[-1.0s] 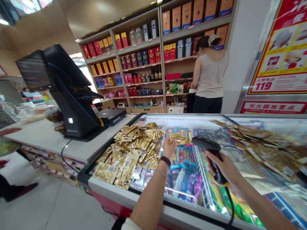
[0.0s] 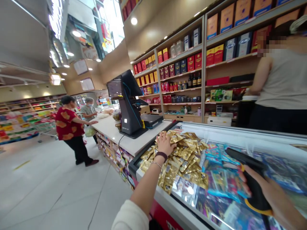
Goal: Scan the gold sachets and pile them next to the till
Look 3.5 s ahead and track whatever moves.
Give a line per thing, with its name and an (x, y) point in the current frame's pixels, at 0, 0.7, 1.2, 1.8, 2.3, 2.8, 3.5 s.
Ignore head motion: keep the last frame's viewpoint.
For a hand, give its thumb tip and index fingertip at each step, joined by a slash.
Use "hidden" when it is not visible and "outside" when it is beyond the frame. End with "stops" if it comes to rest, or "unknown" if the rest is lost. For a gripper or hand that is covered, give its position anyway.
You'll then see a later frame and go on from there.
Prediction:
black and yellow barcode scanner: (252, 174) hidden hidden outside outside outside outside
gold sachet: hidden hidden hidden (295, 175) (257, 158) (264, 159) (259, 160)
left hand: (175, 144)/(170, 137) (241, 155)/(233, 146) unknown
right hand: (239, 166)/(242, 171) outside unknown

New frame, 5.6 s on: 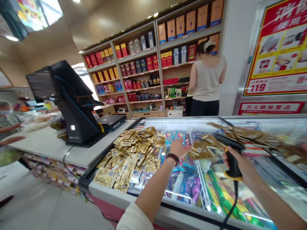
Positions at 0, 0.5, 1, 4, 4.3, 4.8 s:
black and yellow barcode scanner: (232, 151) (237, 153) (220, 154) hidden (249, 154) (240, 155)
gold sachet: (200, 145) (196, 144) (189, 138) hidden hidden hidden
gold sachet: (201, 154) (201, 154) (201, 154) (201, 154) (203, 154) (195, 145)
left hand: (193, 147)/(186, 143) (189, 146)/(188, 144) (183, 138)/(182, 139) (171, 139)/(171, 136) (201, 159)/(195, 149) (192, 149)/(187, 142)
right hand: (224, 146)/(225, 152) (228, 149)/(231, 154) (211, 154)/(218, 165) unknown

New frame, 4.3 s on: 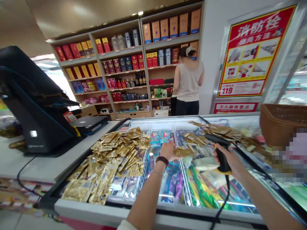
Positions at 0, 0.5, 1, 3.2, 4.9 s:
black and yellow barcode scanner: (220, 148) (214, 150) (188, 145) (190, 144) (213, 146)
gold sachet: (183, 152) (176, 144) (168, 140) hidden hidden
left hand: (183, 157)/(178, 148) (175, 147)/(170, 141) (165, 139)/(162, 139) (130, 143)/(131, 143) (174, 143)/(170, 142)
right hand: (213, 144)/(215, 149) (207, 146)/(208, 150) (183, 142)/(187, 150) (184, 144)/(187, 147) (207, 142)/(207, 147)

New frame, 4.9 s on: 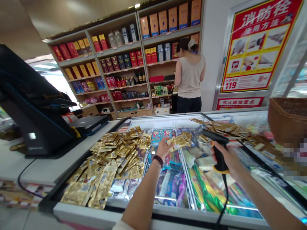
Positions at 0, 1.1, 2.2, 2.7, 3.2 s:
black and yellow barcode scanner: (218, 146) (186, 148) (184, 149) hidden hidden
gold sachet: (180, 141) (168, 136) (162, 136) (115, 132) hidden
left hand: (175, 142)/(171, 141) (161, 135)/(160, 133) (156, 135)/(154, 134) (115, 134)/(116, 131) (120, 138)/(119, 136)
right hand: (211, 142)/(211, 146) (181, 153)/(189, 162) (178, 150)/(185, 162) unknown

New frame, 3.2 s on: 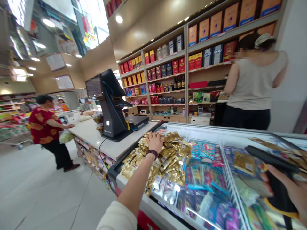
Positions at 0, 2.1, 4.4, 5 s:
black and yellow barcode scanner: hidden (260, 180) hidden outside
gold sachet: (244, 162) (224, 154) hidden hidden
left hand: (162, 138)/(161, 137) (211, 152)/(210, 151) (201, 150)/(201, 146) (295, 177)/(276, 160)

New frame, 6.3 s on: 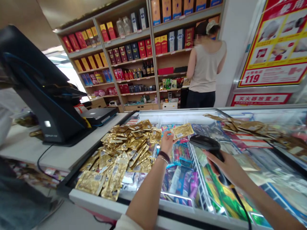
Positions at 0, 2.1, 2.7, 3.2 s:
black and yellow barcode scanner: (210, 148) (301, 163) outside outside
gold sachet: hidden hidden (248, 124) (224, 128)
left hand: (176, 131)/(172, 133) (165, 132)/(169, 128) (247, 134)/(242, 123) (226, 139)/(222, 134)
right hand: (204, 151)/(211, 163) (287, 152)/(282, 159) outside outside

